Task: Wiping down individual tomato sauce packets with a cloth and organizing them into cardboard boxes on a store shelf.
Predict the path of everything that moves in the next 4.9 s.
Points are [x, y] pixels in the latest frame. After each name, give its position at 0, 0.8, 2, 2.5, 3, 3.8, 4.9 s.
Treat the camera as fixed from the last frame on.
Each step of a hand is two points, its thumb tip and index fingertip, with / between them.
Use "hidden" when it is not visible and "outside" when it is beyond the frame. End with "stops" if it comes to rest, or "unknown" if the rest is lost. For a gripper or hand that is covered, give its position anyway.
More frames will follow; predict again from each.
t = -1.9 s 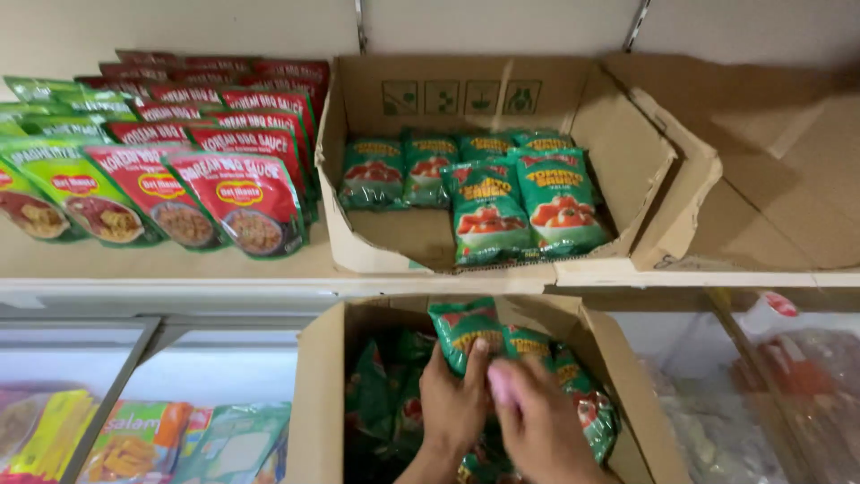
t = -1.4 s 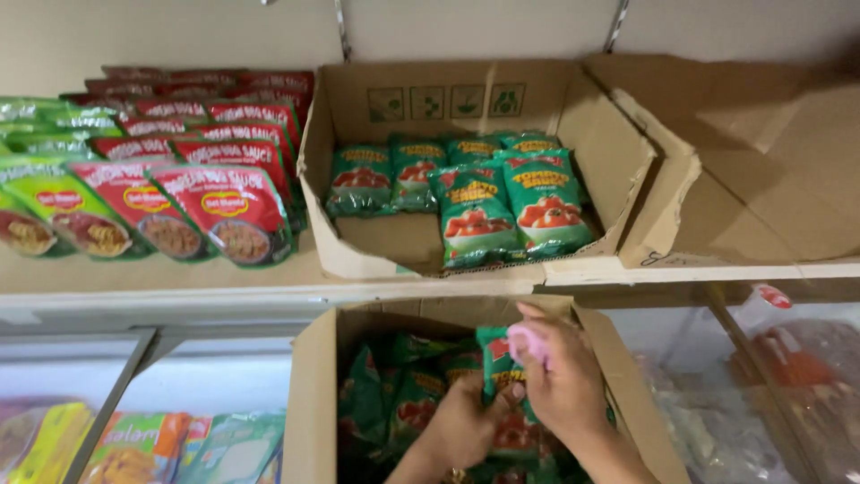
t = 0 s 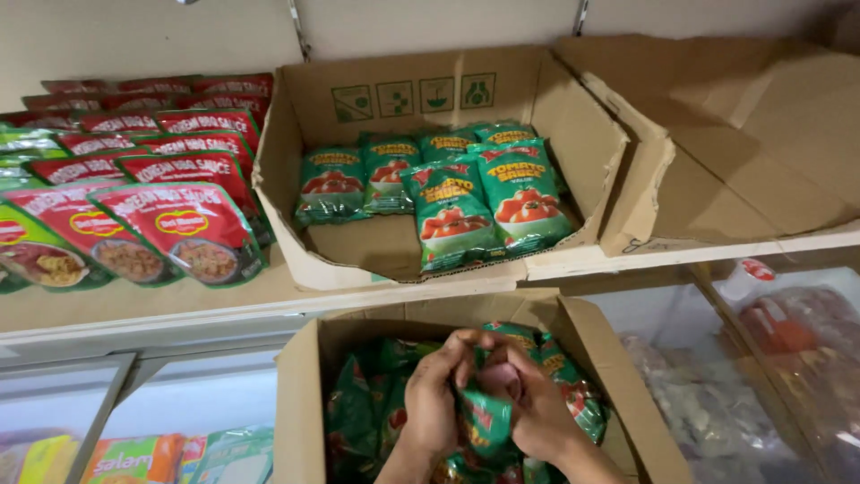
pink cloth: [501, 379] [544, 377] [551, 338] [538, 371] [542, 350] [533, 368] [456, 403]
green tomato sauce packet: [484, 410] [501, 375] [503, 384] [479, 373] [488, 379] [489, 403] [426, 420]
left hand: [451, 347]/[476, 357] [474, 353]/[483, 377] [480, 356]/[495, 390] [419, 327]/[452, 309] [475, 361]/[495, 371] [501, 415]/[469, 391] [406, 426]/[405, 409]
right hand: [489, 393]/[488, 375] [521, 362]/[526, 367] [529, 327]/[538, 323] [522, 374]/[522, 364] [514, 341]/[529, 337] [513, 366]/[517, 370] [445, 412]/[444, 385]

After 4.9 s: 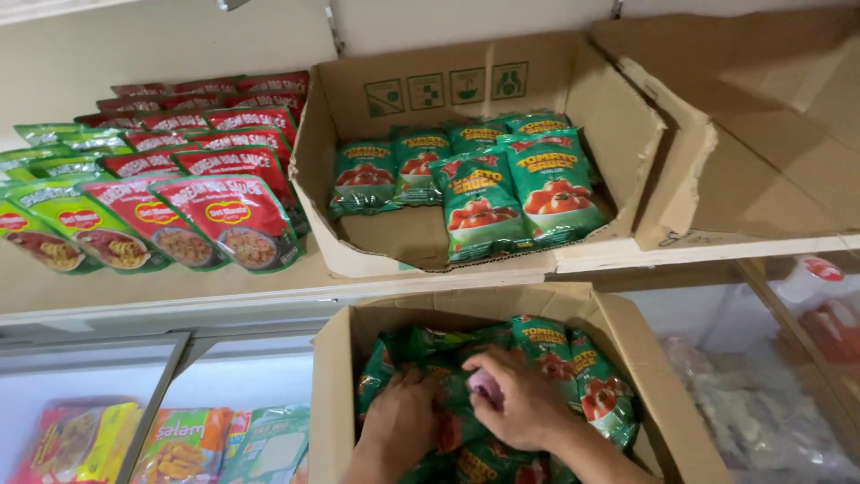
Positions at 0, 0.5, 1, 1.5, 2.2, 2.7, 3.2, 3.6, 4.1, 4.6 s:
pink cloth: [484, 386] [518, 372] [546, 361] [543, 368] [543, 356] [560, 337] [537, 339] [488, 224] [500, 225] [510, 227]
green tomato sauce packet: [454, 401] [487, 387] [486, 388] [482, 392] [490, 382] [445, 343] [459, 245] [424, 216] [423, 202] [421, 187]
left hand: [434, 405]/[434, 389] [448, 396]/[442, 396] [441, 392]/[437, 378] [438, 373]/[449, 363] [480, 406]/[472, 344] [448, 352]/[460, 330] [487, 189]/[472, 188] [446, 177]/[392, 147] [453, 212]/[414, 166] [460, 180]/[413, 141]
right hand: [473, 393]/[472, 368] [541, 375]/[545, 366] [545, 364]/[544, 362] [524, 375]/[536, 356] [525, 366]/[521, 352] [537, 326]/[535, 314] [508, 255]/[481, 275] [452, 232]/[509, 262] [468, 230]/[508, 257] [476, 230]/[505, 239]

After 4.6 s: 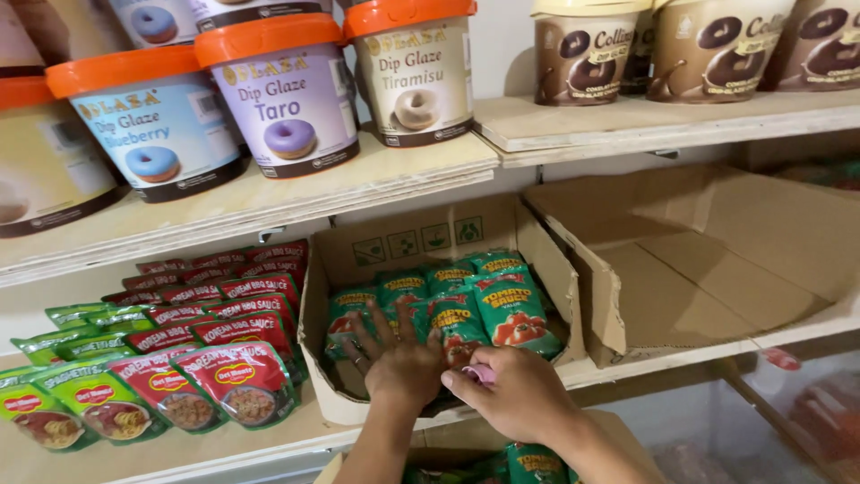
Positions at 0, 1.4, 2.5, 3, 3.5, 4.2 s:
pink cloth: [477, 374] outside outside outside outside [513, 478]
green tomato sauce packet: [402, 336] [401, 360] stops
left hand: [434, 331]/[392, 301] outside [421, 472]/[434, 477] outside [489, 467]/[508, 476] [486, 474]/outside
right hand: [448, 380]/[475, 384] outside/[497, 481] outside outside/[537, 481] outside outside/[509, 479]

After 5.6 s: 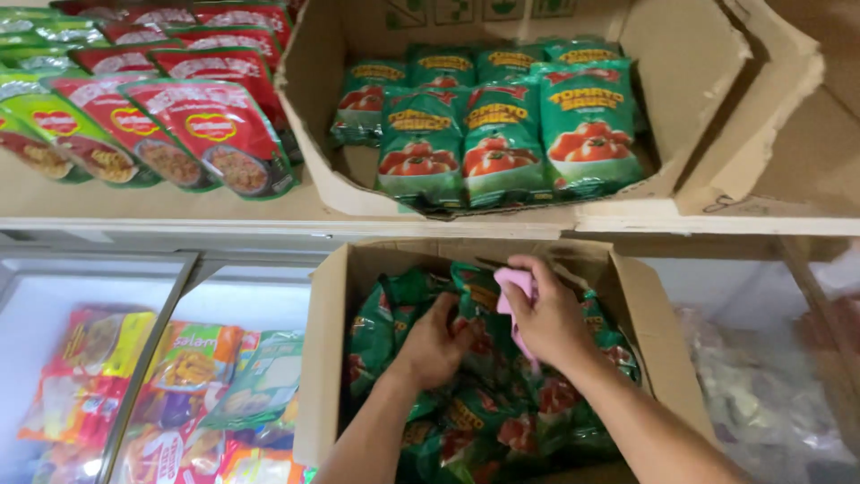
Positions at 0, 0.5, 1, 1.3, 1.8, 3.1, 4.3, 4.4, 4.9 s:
pink cloth: [515, 292] [476, 308] [468, 340] [437, 385] [448, 382] [501, 268] hidden hidden [505, 313]
green tomato sauce packet: [480, 316] [460, 336] [452, 316] [461, 319] [446, 308] [483, 329] [471, 319] [473, 322] [451, 334]
left hand: [474, 327]/[461, 304] [447, 289]/[457, 310] [422, 285]/[435, 311] [432, 288]/[442, 303] [421, 268]/[446, 284] [478, 290]/[467, 330] [447, 343]/[433, 333] [445, 342]/[437, 330] [419, 332]/[407, 331]
right hand: [507, 286]/[511, 266] [471, 312]/[467, 302] [466, 351]/[462, 337] [454, 400]/[445, 387] [467, 368]/[459, 353] [511, 279]/[527, 252] [505, 305]/[487, 287] [508, 303]/[496, 288] [493, 312]/[498, 310]

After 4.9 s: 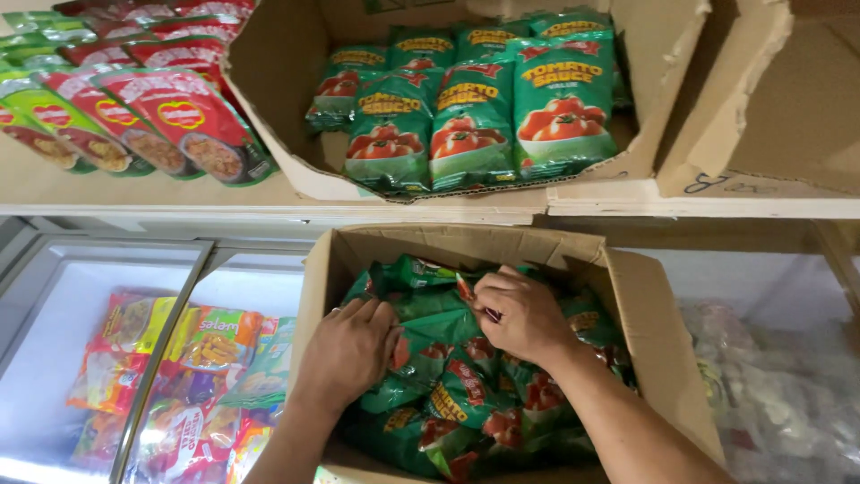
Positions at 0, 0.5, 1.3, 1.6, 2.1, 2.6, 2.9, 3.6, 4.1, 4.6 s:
pink cloth: [490, 313] hidden hidden hidden hidden hidden [496, 343] [405, 315] [495, 271] hidden
green tomato sauce packet: [433, 333] [444, 337] [447, 302] [448, 313] [444, 307] [448, 308] [445, 317] [452, 306] [446, 318] [450, 310]
left hand: [399, 330]/[386, 328] [401, 353]/[398, 335] [402, 315]/[390, 313] [396, 321]/[394, 314] [396, 316]/[402, 303] [403, 323]/[403, 319] [398, 317]/[391, 319] [394, 318]/[389, 321] [389, 321]/[382, 326] [415, 321]/[406, 302]
right hand: [478, 311]/[483, 310] [494, 311]/[493, 297] [499, 273]/[507, 271] [504, 320]/[492, 296] [487, 311]/[485, 291] [500, 306]/[495, 293] [492, 311]/[494, 303] [418, 321]/[413, 306] [521, 294]/[520, 291] [494, 281]/[518, 286]

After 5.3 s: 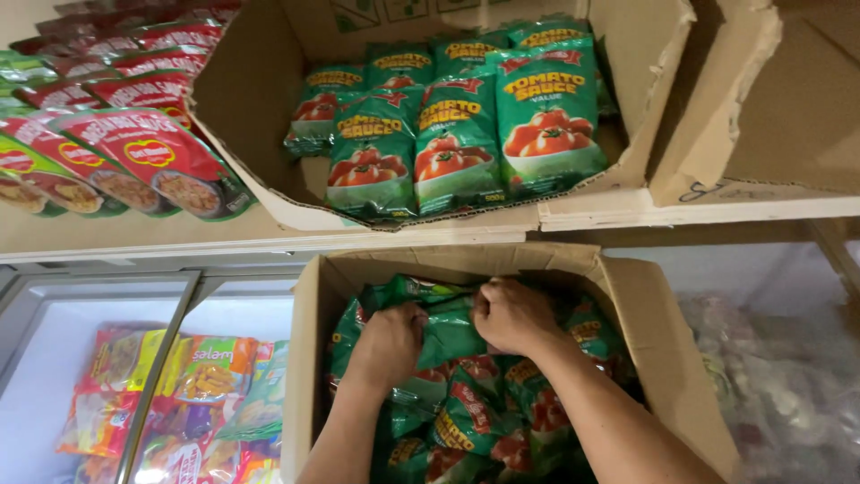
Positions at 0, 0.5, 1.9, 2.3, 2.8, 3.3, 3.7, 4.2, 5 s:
pink cloth: hidden [509, 340] [485, 314] [456, 298] [456, 320] [474, 303] [465, 323] [459, 310] [471, 301]
left hand: [417, 324]/[421, 321] [430, 327]/[421, 296] [463, 347]/[436, 291] [464, 353]/[433, 290] [457, 356]/[440, 294] [461, 359]/[439, 298] [465, 360]/[442, 296] [465, 359]/[441, 293] [469, 362]/[445, 303]
right hand: [476, 311]/[480, 302] [492, 308]/[491, 295] [484, 291]/[486, 293] [460, 303]/[452, 302] [454, 332]/[451, 312] [470, 303]/[458, 291] [455, 331]/[458, 322] [448, 313]/[457, 307] [451, 307]/[463, 296]

